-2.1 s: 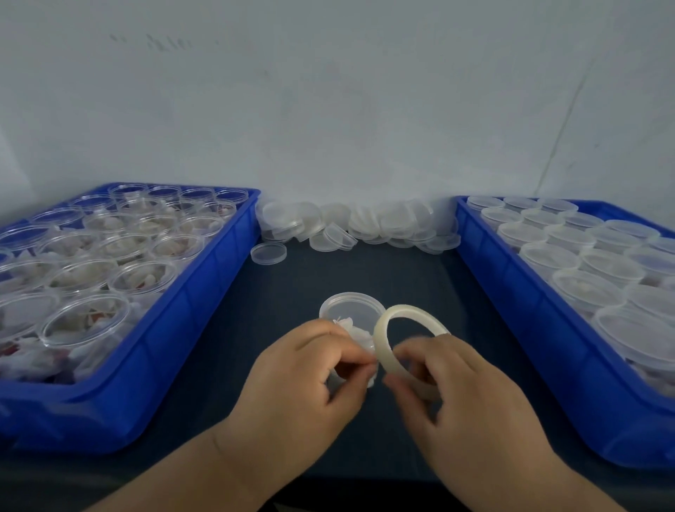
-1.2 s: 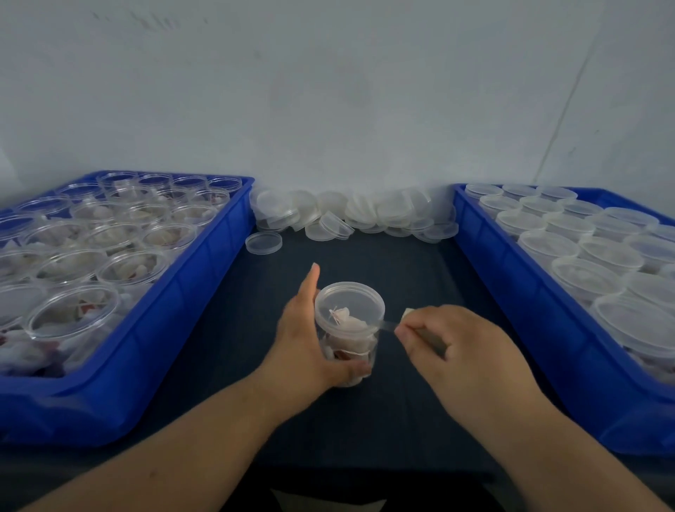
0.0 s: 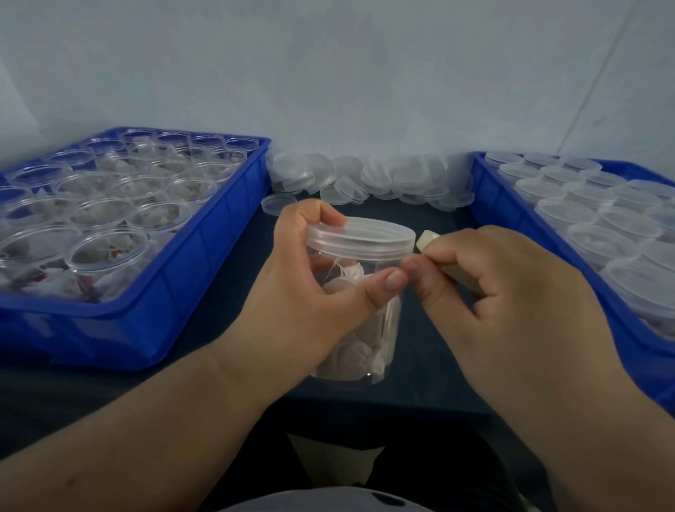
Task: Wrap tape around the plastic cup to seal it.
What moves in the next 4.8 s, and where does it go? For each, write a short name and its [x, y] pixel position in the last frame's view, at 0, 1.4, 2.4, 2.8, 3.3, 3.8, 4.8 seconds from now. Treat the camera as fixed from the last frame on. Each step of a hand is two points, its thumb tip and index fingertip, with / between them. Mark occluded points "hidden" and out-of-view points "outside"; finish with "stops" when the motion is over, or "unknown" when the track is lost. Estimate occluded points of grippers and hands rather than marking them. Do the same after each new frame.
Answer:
roll of clear tape: [448, 259] [454, 271] [485, 265] [468, 269] [459, 273] [484, 269] [493, 253]
lidded clear plastic cup of tea bags: [356, 303] [357, 326] [371, 337] [371, 339] [362, 325] [366, 333] [368, 325]
left hand: [415, 285]/[356, 213] [411, 273]/[355, 230] [378, 260]/[357, 252] [381, 274]/[374, 255] [388, 259]/[341, 213] [380, 271]/[346, 224] [390, 257]/[355, 227]
right hand: [409, 255]/[409, 272] [403, 261]/[406, 285] [445, 249]/[457, 229] [435, 248]/[421, 221] [415, 266]/[412, 219] [449, 261]/[441, 218] [465, 243]/[475, 192]

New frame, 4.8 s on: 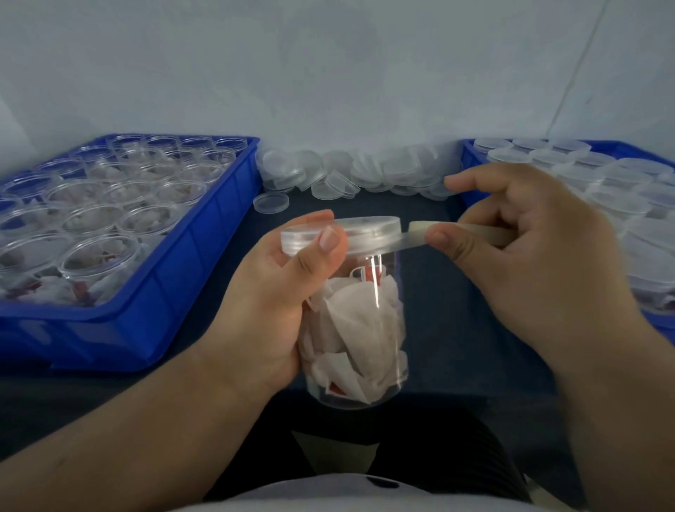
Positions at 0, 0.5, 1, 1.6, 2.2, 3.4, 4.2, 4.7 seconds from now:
roll of clear tape: [464, 233] [457, 241] [430, 279] [459, 243] [459, 246] [447, 252] [460, 241] [445, 248]
left hand: [355, 240]/[336, 217] [349, 240]/[358, 215] [366, 260]/[343, 222] [350, 244]/[366, 242] [363, 261]/[352, 223] [372, 257]/[357, 226] [348, 257]/[365, 231] [369, 254]/[337, 216]
right hand: [434, 225]/[445, 175] [415, 225]/[417, 172] [413, 251]/[403, 196] [426, 242]/[433, 183] [421, 235]/[421, 176] [405, 245]/[413, 177] [421, 231]/[434, 156] [406, 237]/[426, 178]

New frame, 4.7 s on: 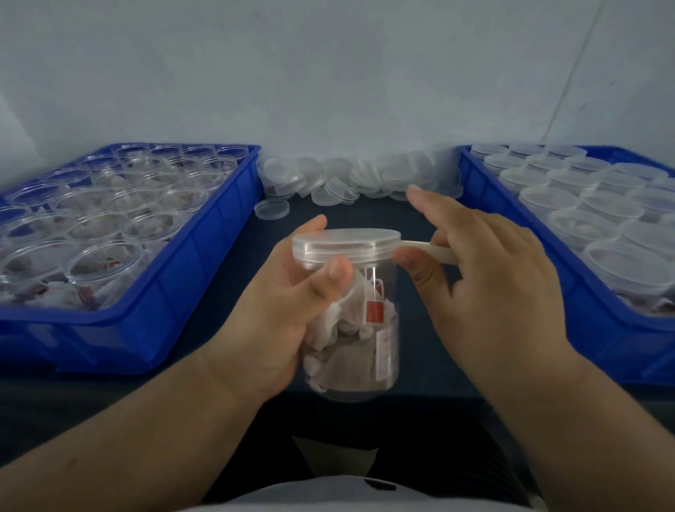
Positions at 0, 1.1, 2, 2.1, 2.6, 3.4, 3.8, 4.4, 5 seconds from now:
roll of clear tape: [435, 252] [454, 251] [449, 261] [449, 261] [440, 260] [448, 257] [432, 263] [422, 276] [429, 264]
lidded clear plastic cup of tea bags: [349, 315] [353, 325] [340, 323] [347, 330] [345, 317] [341, 325] [340, 321] [330, 321] [341, 330]
left hand: [358, 258]/[333, 222] [343, 259]/[355, 239] [342, 258]/[319, 223] [345, 264]/[327, 225] [326, 237]/[336, 229] [344, 256]/[367, 259] [337, 262]/[346, 235] [347, 270]/[310, 208] [344, 258]/[327, 235]
right hand: [397, 241]/[416, 186] [409, 242]/[417, 169] [425, 254]/[432, 164] [418, 255]/[423, 169] [397, 245]/[409, 180] [414, 255]/[409, 189] [402, 249]/[385, 203] [383, 276]/[371, 242] [400, 258]/[387, 209]

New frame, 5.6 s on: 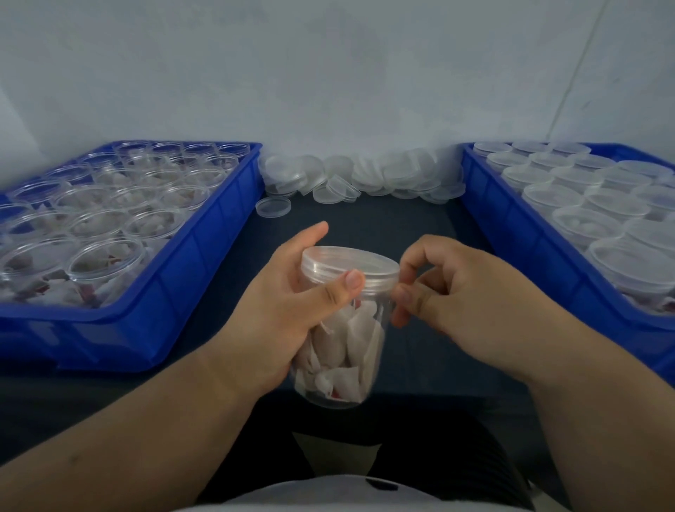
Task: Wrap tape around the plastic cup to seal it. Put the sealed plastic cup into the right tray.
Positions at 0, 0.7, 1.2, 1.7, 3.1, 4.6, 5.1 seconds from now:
roll of clear tape: [427, 287] [423, 285] [424, 298] [424, 307] stops
lidded clear plastic cup of tea bags: [343, 326] [333, 313] [312, 278] [322, 291] hidden hidden hidden
clear plastic cup of tea bags: [109, 278] [109, 278] [109, 278] [109, 278] [109, 278] [109, 278] [178, 216]
left hand: [369, 291]/[332, 219] [386, 292]/[330, 242] [324, 222]/[294, 204] [314, 209]/[315, 222] unknown
right hand: [383, 285]/[393, 285] [384, 276]/[386, 287] [403, 279]/[409, 260] [389, 247]/[387, 214] unknown

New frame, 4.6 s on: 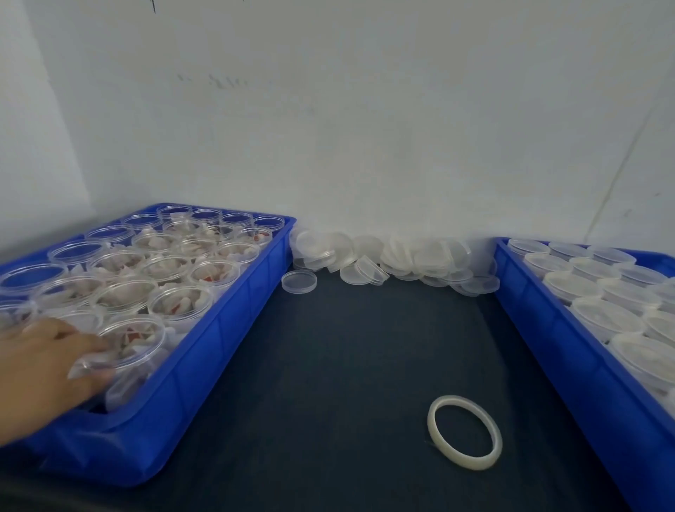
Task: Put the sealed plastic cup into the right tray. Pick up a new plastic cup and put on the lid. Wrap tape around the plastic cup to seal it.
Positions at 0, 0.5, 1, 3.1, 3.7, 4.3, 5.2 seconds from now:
clear plastic cup of tea bags: [127, 364] [213, 314] [318, 252] hidden [388, 384] [381, 398] [379, 394]
translucent round plastic lid: hidden hidden hidden hidden [403, 349] [388, 362] [387, 359]

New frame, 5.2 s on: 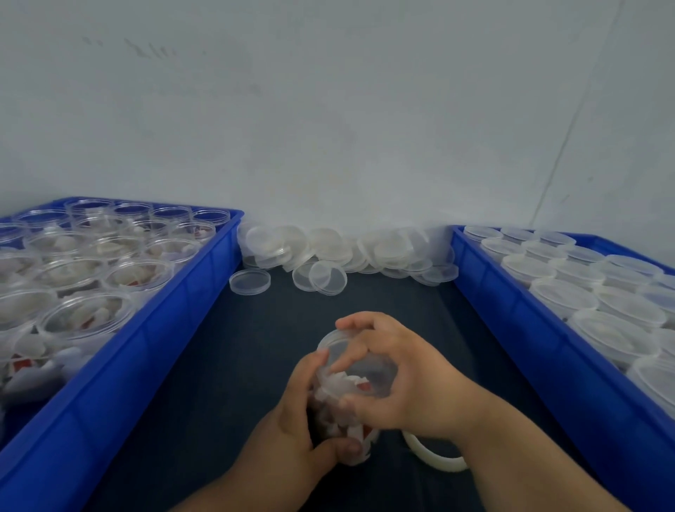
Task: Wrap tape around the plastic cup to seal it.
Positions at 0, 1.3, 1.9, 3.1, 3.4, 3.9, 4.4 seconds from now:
translucent round plastic lid: [356, 361] [344, 365] [344, 365] [347, 374] stops
left hand: [361, 451]/[317, 347] [362, 450]/[298, 339] [364, 455]/[304, 336] [365, 460]/[314, 338] stops
right hand: [337, 406]/[330, 373] [317, 399]/[316, 325] [314, 394]/[325, 315] [335, 411]/[329, 318] [333, 415]/[339, 320] [328, 411]/[344, 317] [330, 418]/[344, 312]

